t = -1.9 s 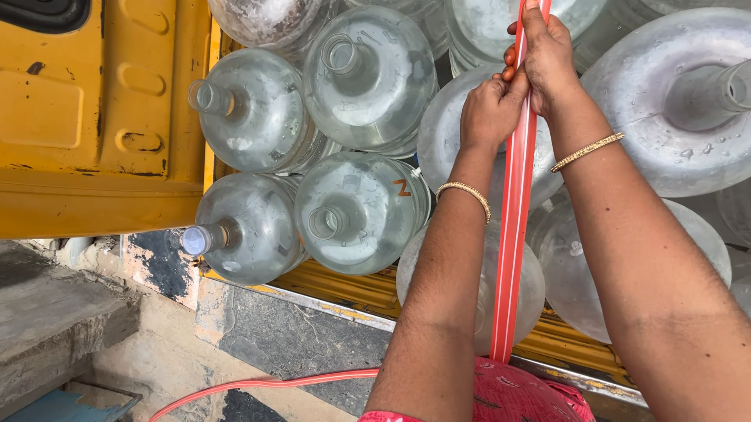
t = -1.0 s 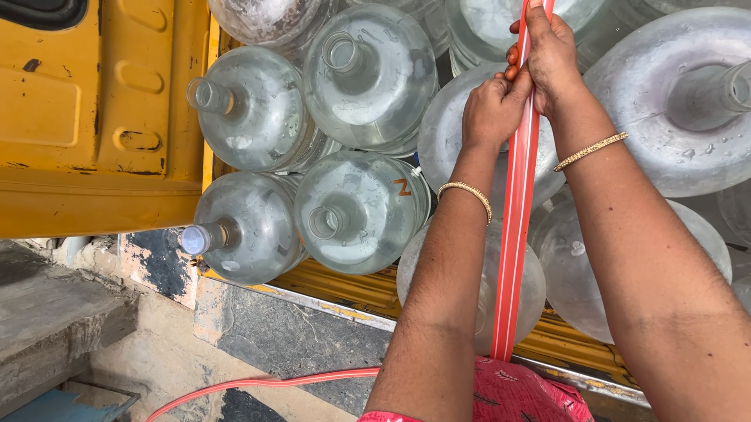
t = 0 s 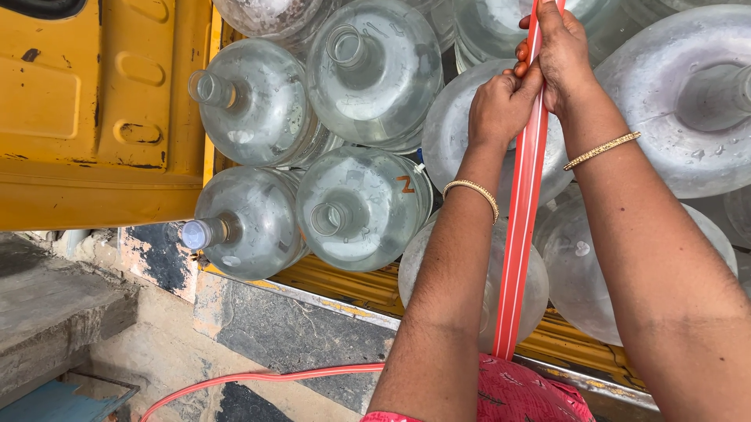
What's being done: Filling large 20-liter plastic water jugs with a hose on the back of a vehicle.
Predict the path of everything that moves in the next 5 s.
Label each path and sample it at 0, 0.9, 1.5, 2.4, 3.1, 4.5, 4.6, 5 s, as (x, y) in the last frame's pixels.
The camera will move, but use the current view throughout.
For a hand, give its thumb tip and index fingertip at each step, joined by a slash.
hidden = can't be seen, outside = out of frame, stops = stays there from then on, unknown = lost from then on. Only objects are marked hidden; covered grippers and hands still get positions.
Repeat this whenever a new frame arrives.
red hose with white stripes: (532, 147) (597, 343) (456, 404) (454, 354) (488, 332) (484, 323) stops
left hand: (543, 64)/(531, 105) outside/(569, 414) outside (462, 382)/(462, 382) (496, 365)/(495, 356) (495, 353)/(486, 342) stops
right hand: outside/(530, 23) (623, 233)/(578, 242) (471, 285)/(460, 296) (472, 334)/(450, 321) (498, 280)/(493, 256) stops

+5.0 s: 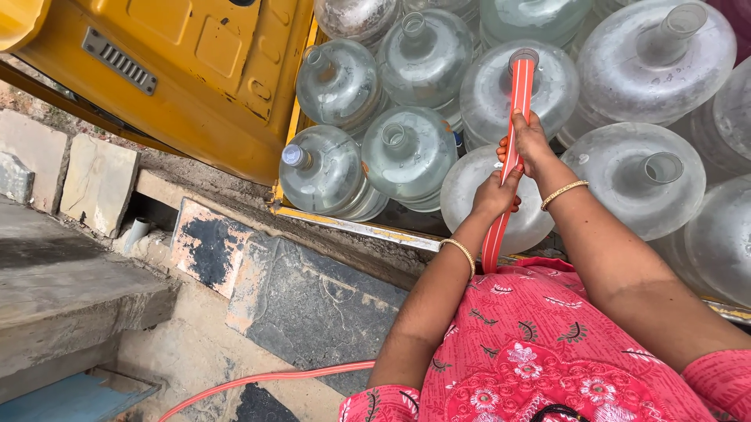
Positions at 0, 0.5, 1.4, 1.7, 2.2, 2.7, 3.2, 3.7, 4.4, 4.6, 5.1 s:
red hose with white stripes: (512, 158) (515, 158) (513, 169) (513, 172) (512, 160) (497, 165) (501, 156) (499, 142) (502, 137) (500, 150) (506, 149)
left hand: (523, 164)/(515, 185) (524, 171)/(510, 183) (560, 187)/(581, 227) (571, 194)/(573, 226) (501, 149)/(497, 164) (507, 154)/(500, 163) (507, 154)/(501, 165) (503, 147)/(497, 163) (502, 155)/(492, 167) (503, 157)/(495, 170) (506, 170)/(504, 180)
right hand: (517, 108)/(517, 111) (518, 108)/(518, 111) (516, 106)/(517, 111) (515, 105)/(519, 107) (515, 107)/(516, 112) (441, 225)/(425, 209) (453, 264)/(419, 230) (455, 257)/(430, 212) (478, 201)/(460, 147) (492, 112)/(516, 93) (509, 111)/(500, 127)

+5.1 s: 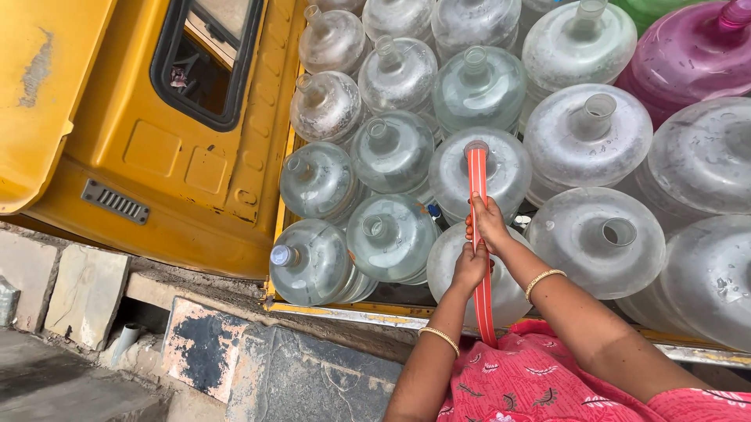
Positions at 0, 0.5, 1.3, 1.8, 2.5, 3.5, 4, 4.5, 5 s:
left hand: (482, 241)/(483, 249) (481, 242)/(484, 251) (477, 246)/(479, 249) (491, 251)/(488, 252) (490, 250)/(485, 250) (491, 248)/(480, 248) (501, 262)/(478, 245) (509, 261)/(473, 237) (505, 264)/(473, 237)
right hand: (474, 191)/(470, 203) (473, 192)/(469, 206) (466, 190)/(463, 204) (481, 193)/(476, 207) (477, 190)/(473, 205) (478, 205)/(479, 214) stops

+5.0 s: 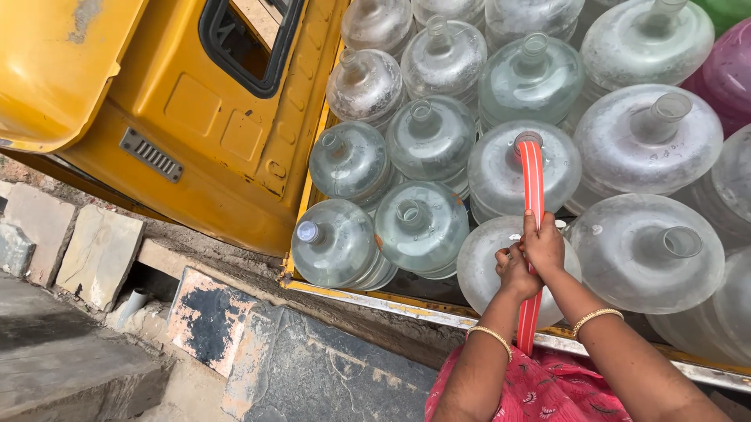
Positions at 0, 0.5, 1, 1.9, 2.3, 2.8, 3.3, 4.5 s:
red hose with white stripes: (534, 223) (532, 204) (531, 197) (531, 197) (526, 197) (525, 200) (523, 197) (534, 197)
left hand: (555, 275)/(520, 242) (559, 248)/(522, 228) (551, 235)/(518, 225) (550, 235)/(522, 224) (540, 238)/(517, 226) (534, 241)/(515, 228) (539, 239)/(515, 227) (544, 238)/(520, 226)
right hand: (528, 209)/(534, 224) (528, 191)/(540, 206) (529, 185)/(538, 202) (528, 189)/(537, 203) (524, 190)/(533, 204) (525, 190)/(536, 204) (520, 190)/(530, 204) (529, 192)/(542, 205)

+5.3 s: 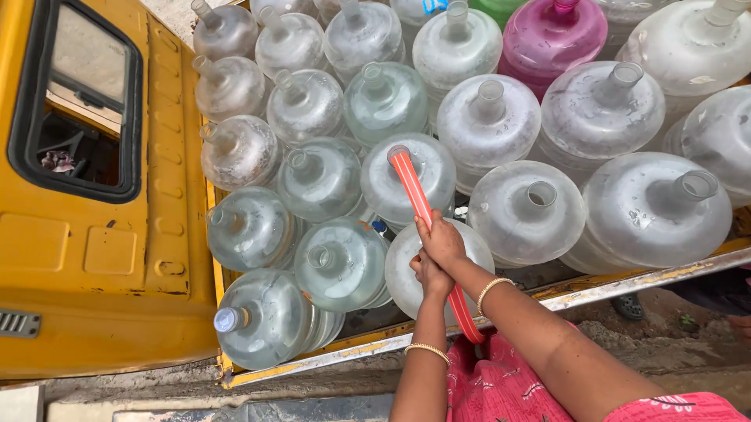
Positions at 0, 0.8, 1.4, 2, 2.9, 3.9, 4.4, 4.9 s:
right hand: (416, 218)/(431, 225) (415, 218)/(433, 224) (414, 219)/(431, 224) (401, 221)/(422, 227) (406, 218)/(426, 218) (410, 222)/(432, 220) stops

